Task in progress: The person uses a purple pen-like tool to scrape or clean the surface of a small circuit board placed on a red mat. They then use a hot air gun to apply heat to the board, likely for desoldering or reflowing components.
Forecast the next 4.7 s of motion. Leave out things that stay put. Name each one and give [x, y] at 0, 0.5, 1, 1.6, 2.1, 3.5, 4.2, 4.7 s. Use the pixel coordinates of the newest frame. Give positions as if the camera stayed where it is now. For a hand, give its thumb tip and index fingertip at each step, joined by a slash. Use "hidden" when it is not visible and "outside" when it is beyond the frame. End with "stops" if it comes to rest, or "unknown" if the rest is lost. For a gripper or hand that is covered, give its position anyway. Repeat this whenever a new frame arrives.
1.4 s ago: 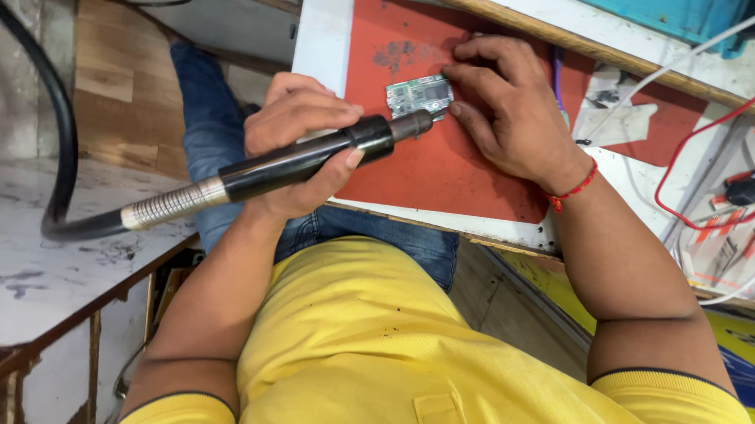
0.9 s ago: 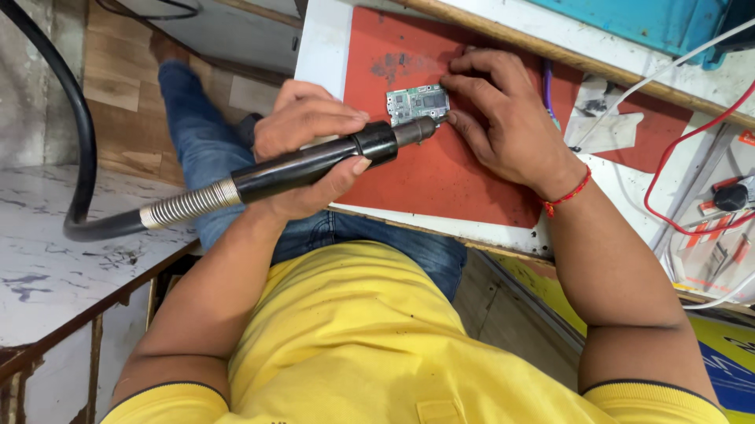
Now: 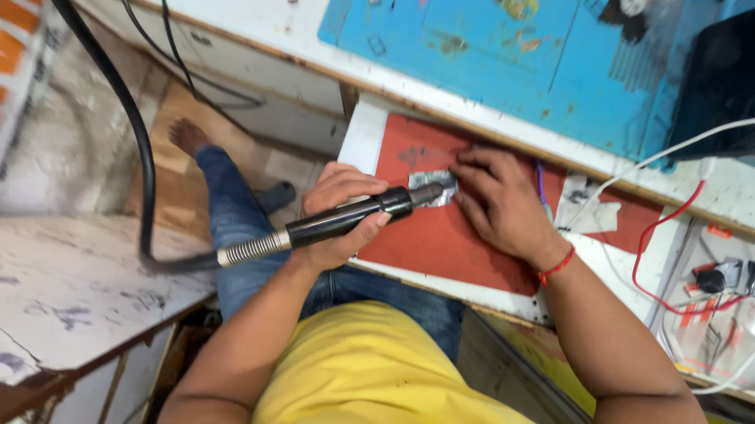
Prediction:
black hot air gun with hose: [344, 219] [348, 228] [349, 230] [332, 215] [333, 217] [336, 211] [324, 208] [328, 211]
small green circuit board: [433, 188] [436, 200] [435, 185] [428, 184] [426, 184] [433, 180] [427, 176] [433, 170]
left hand: [385, 219]/[378, 192] [386, 218]/[380, 195] [392, 247]/[392, 221] [375, 206]/[362, 179] [379, 206]/[364, 178] [378, 199]/[367, 174] [365, 196]/[354, 171] [371, 210]/[364, 185]

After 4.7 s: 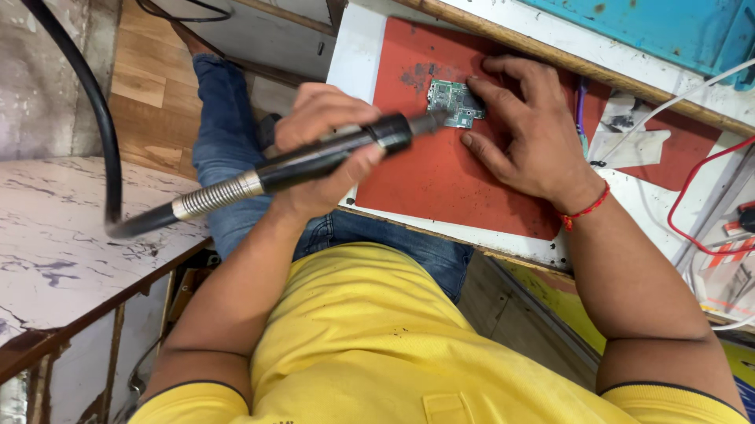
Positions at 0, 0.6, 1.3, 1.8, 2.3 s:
black hot air gun with hose: [328, 155] [323, 152] [344, 157] [336, 157] [318, 150]
small green circuit board: [455, 104] [451, 117] [452, 114] [442, 117] [438, 117]
left hand: [380, 153]/[371, 122] [371, 137]/[355, 109] [392, 150]/[379, 117] [388, 147]/[373, 112] [374, 138]/[359, 105]

